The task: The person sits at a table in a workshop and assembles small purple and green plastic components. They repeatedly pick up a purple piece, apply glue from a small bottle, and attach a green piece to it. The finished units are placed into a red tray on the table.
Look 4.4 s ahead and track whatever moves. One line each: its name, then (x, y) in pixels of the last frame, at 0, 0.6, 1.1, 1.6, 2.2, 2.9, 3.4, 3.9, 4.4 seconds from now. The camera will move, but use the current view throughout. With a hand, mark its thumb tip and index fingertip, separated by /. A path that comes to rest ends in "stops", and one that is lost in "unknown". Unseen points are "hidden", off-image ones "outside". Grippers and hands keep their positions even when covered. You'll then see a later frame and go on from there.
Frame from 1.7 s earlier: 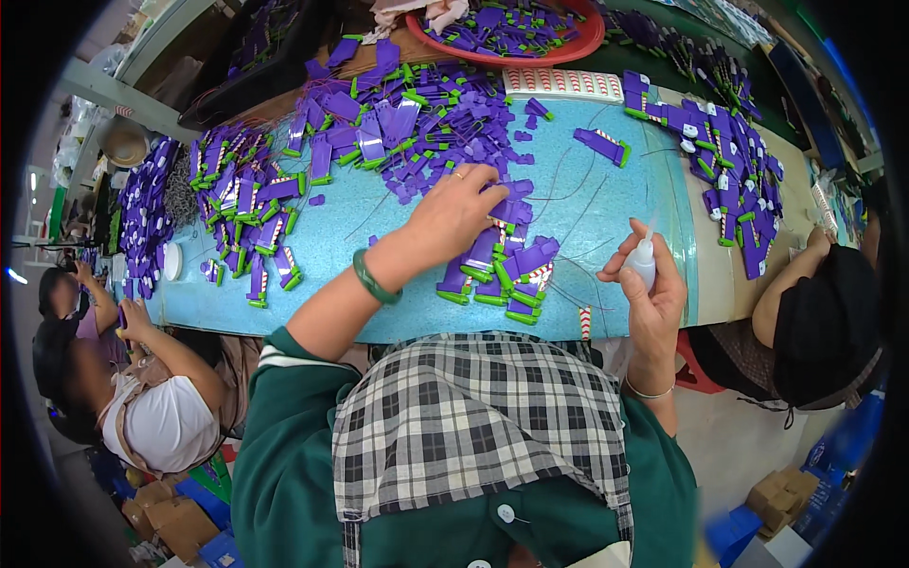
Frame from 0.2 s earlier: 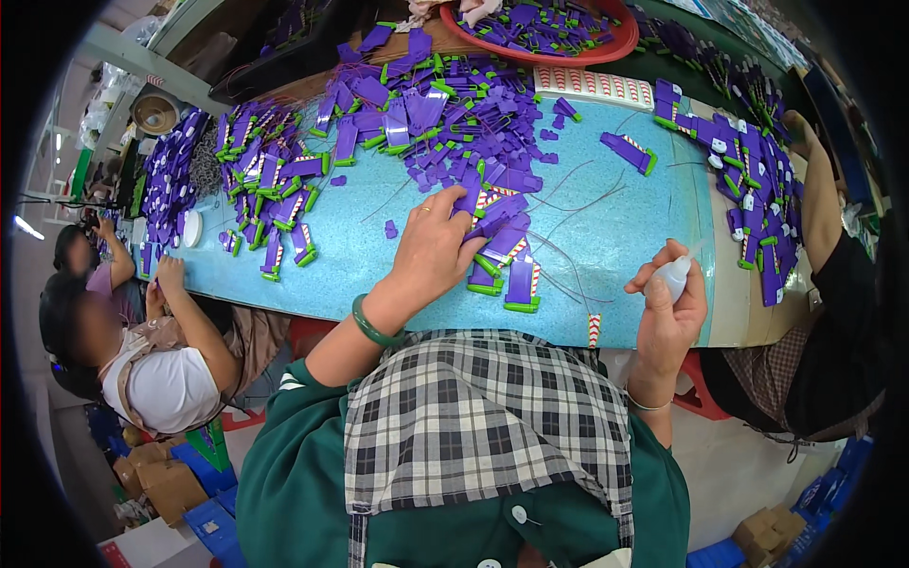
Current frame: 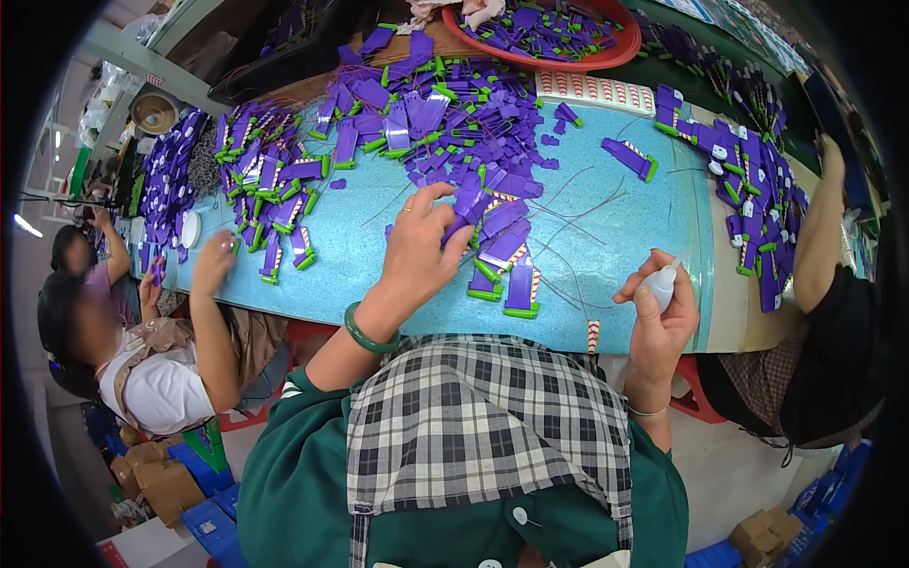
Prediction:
small white glue bottle: (658, 288) (639, 280) (584, 267) (574, 269) (553, 271) (547, 279) (543, 281) (541, 284) (540, 292)
bunch of purple and green toy wings: (460, 219) (502, 225) (478, 232) (487, 242) (486, 243) (495, 242) (493, 242) (474, 237) (481, 234)
left hand: (468, 231)/(453, 224) (496, 237)/(498, 211) (497, 235)/(507, 217) (503, 251)/(520, 227) (498, 262)/(514, 232) (503, 259)/(511, 221) (504, 260)/(512, 219) (487, 250)/(499, 210) (492, 245)/(493, 202)
right hand: (638, 287)/(653, 249) (618, 281)/(627, 246) (564, 280)/(579, 219) (551, 270)/(574, 243) (544, 276)/(553, 250) (543, 285)/(547, 263) (541, 287)/(545, 266) (536, 288)/(538, 266) (532, 296)/(537, 273)

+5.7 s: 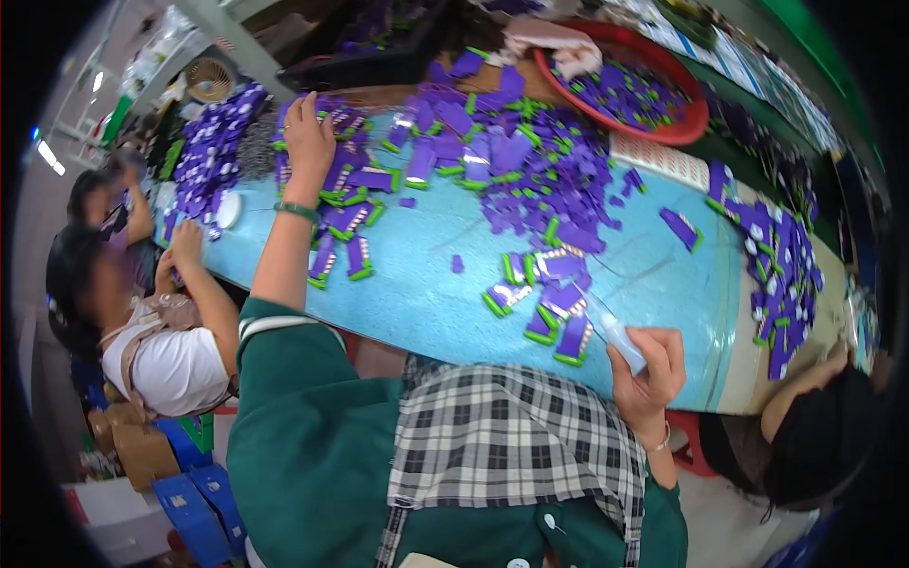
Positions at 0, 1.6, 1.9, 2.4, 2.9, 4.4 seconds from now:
small white glue bottle: (623, 345) (637, 359) (630, 357) (612, 352) (603, 335) (595, 321)
bunch of purple and green toy wings: (528, 274) (543, 274) (515, 288) (503, 282) (527, 291) (538, 288)
left hand: (330, 115)/(316, 93) (525, 285)/(524, 265) (499, 301)/(496, 287) (495, 300)/(488, 270) (540, 313)/(546, 284) (549, 316)/(556, 275)
right hand: (611, 345)/(630, 330) (618, 359)/(646, 345) (611, 357)/(638, 342) (596, 354)/(619, 338) (590, 339)/(611, 322) (587, 324)/(598, 302)

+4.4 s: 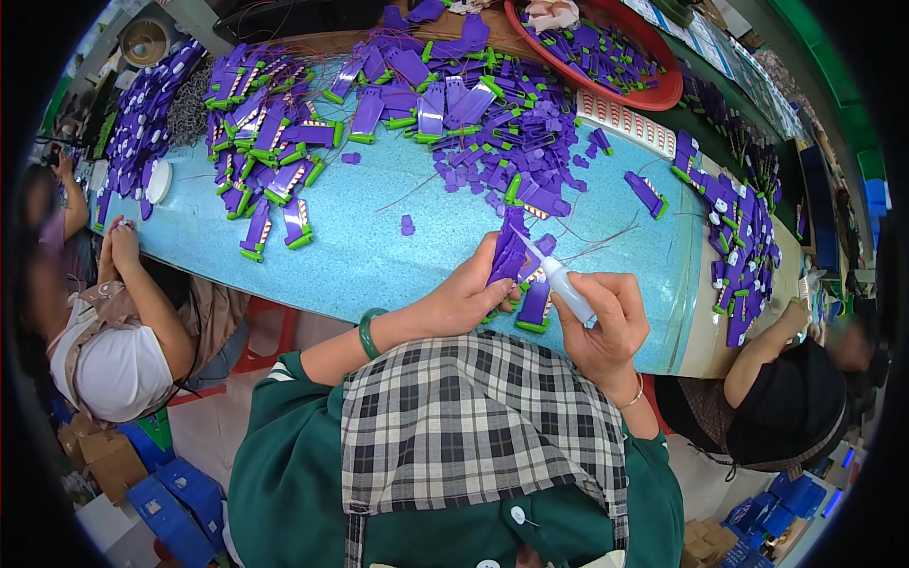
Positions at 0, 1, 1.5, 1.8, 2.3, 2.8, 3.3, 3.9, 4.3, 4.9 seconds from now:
small white glue bottle: (568, 291) (565, 292) (574, 295) (569, 297) (561, 297) (561, 302) (560, 302) (555, 306) stops
bunch of purple and green toy wings: (506, 256) (504, 258) (498, 257) (491, 250) (493, 250) (497, 243) (498, 244) (484, 237) stops
left hand: (511, 282)/(518, 238) (509, 282)/(515, 236) (513, 273)/(520, 236) (505, 264)/(513, 227) (507, 273)/(513, 227) (503, 269)/(508, 230) (499, 267)/(502, 222) (499, 259)/(499, 213) (495, 253)/(491, 210) (497, 256)/(487, 209)
right hand: (556, 293)/(573, 272) (555, 296)/(567, 277) (562, 298)/(583, 280) (555, 299)/(575, 279) (552, 301)/(564, 283) (549, 304)/(566, 287) (549, 305)/(564, 286) (546, 308)/(559, 289) stops

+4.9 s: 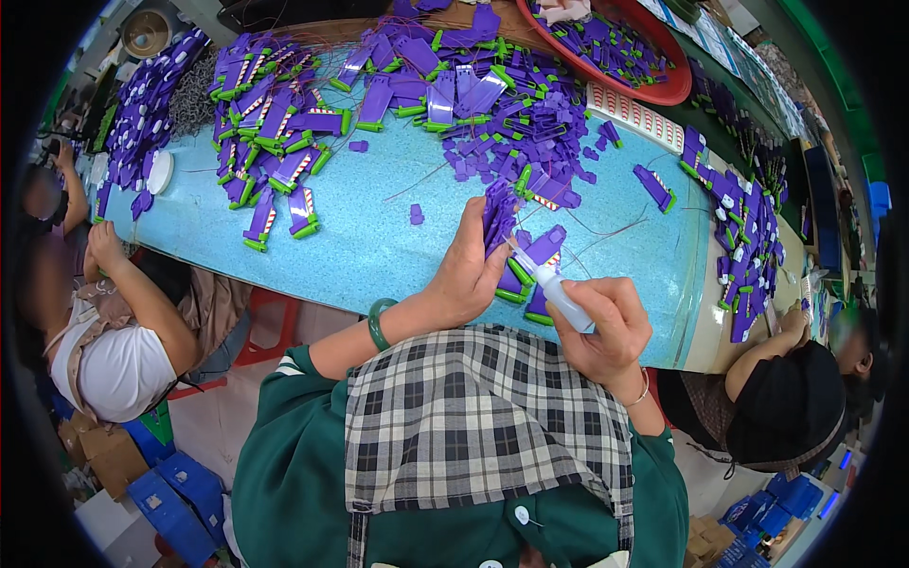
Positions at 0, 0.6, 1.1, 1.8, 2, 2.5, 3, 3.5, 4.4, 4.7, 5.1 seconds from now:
small white glue bottle: (564, 298) (657, 135) outside (481, 103) (488, 103) (526, 124) (540, 151) outside (692, 181) (707, 290) (679, 303)
pale pink cloth: (558, 10) (558, 10) outside (474, 109) (455, 119) (481, 126) (514, 143) outside (557, 6) stops
bunch of purple and green toy wings: (498, 222) (475, 160) (438, 137) (476, 172) (477, 169) (477, 185) (481, 161) (551, 248) (244, 57) hidden hidden
left hand: (506, 246)/(496, 198) (489, 170)/(505, 139) (453, 143)/(462, 120) (486, 180)/(493, 152) (485, 183)/(491, 152) (499, 181)/(509, 143) (505, 184)/(508, 129) (533, 287)/(546, 270) (246, 68)/(229, 47) (242, 44)/(233, 18) (543, 253)/(562, 217)
right hand: (553, 301)/(570, 280) (636, 126)/(639, 116) (555, 4)/outside (464, 129)/(458, 99) (468, 117)/(478, 97) (498, 141)/(489, 100) (513, 157)/(512, 138) outside (663, 171)/(671, 137) (686, 279)/(700, 254) (657, 290)/(674, 261)

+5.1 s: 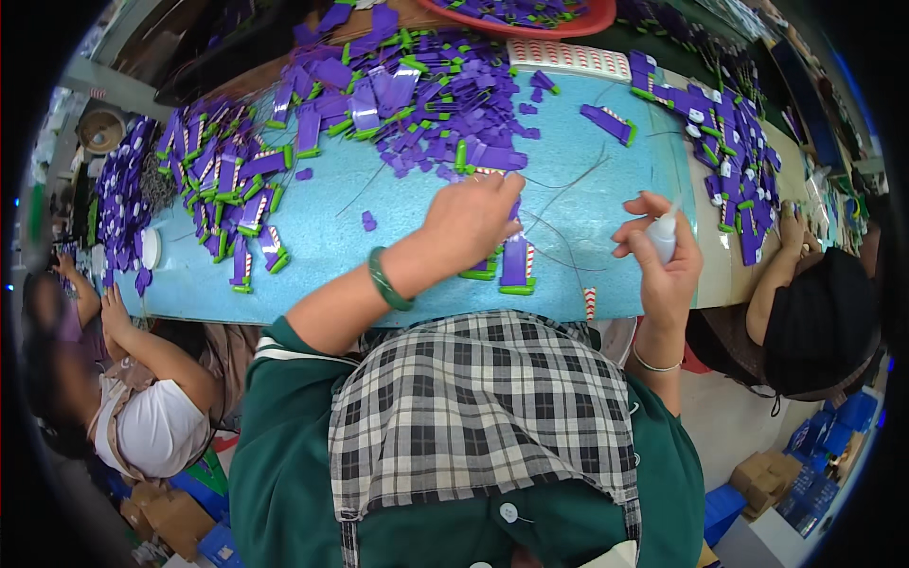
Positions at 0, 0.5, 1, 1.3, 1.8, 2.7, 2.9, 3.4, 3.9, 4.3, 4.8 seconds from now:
small white glue bottle: (660, 239) (682, 255) (663, 252) (660, 256) (630, 256) (570, 233) (557, 238) (550, 242) (551, 246) (545, 249) (542, 253)
bunch of purple and green toy wings: (487, 247) (484, 253) (459, 232) (480, 195) (483, 187) (467, 224) (460, 225) (459, 226) (465, 223) (469, 220) (465, 230)
left hand: (506, 225)/(514, 184) (494, 278)/(493, 268) (449, 254)/(447, 228) (467, 215)/(466, 191) (467, 195)/(471, 163) (483, 224)/(494, 197) (478, 226)/(490, 196) (479, 237)/(489, 198) (483, 235)/(489, 194) (486, 238)/(491, 199) (482, 237)/(498, 202)
right hand: (632, 231)/(642, 194) (661, 244)/(667, 219) (638, 246)/(643, 215) (637, 253)/(641, 224) (603, 257)/(610, 216) (549, 241)/(572, 210) (543, 244)/(558, 217) (537, 246)/(546, 219) (541, 252)/(551, 225) (533, 255)/(542, 229) (530, 262)/(540, 233)

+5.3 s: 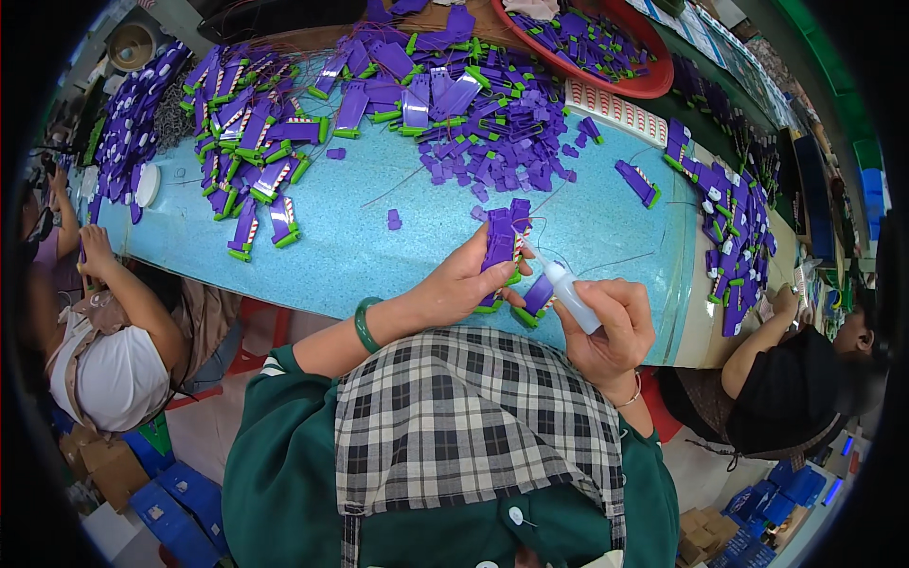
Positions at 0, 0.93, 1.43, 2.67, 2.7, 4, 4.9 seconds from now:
small white glue bottle: (572, 297) (566, 303) (563, 306) (632, 241) (631, 240) (609, 237) (695, 340)
bunch of purple and green toy wings: (504, 248) (493, 242) (491, 237) (487, 245) (486, 244) (217, 63) hidden
purple toy wing with green tip: (535, 298) (535, 298) (535, 298) (535, 298) (535, 298) (535, 298) (626, 201)
left hand: (517, 265)/(527, 228) (509, 248)/(517, 208) (509, 250)/(513, 207) (499, 248)/(523, 216) (499, 247)/(523, 215) (228, 72)/(218, 43) (608, 210)/(610, 198)
right hand: (556, 299)/(577, 281) (548, 307)/(572, 287) (546, 309)/(568, 289) (630, 249)/(632, 212) (630, 247)/(632, 209) (604, 243)/(603, 211) (693, 342)/(700, 320)

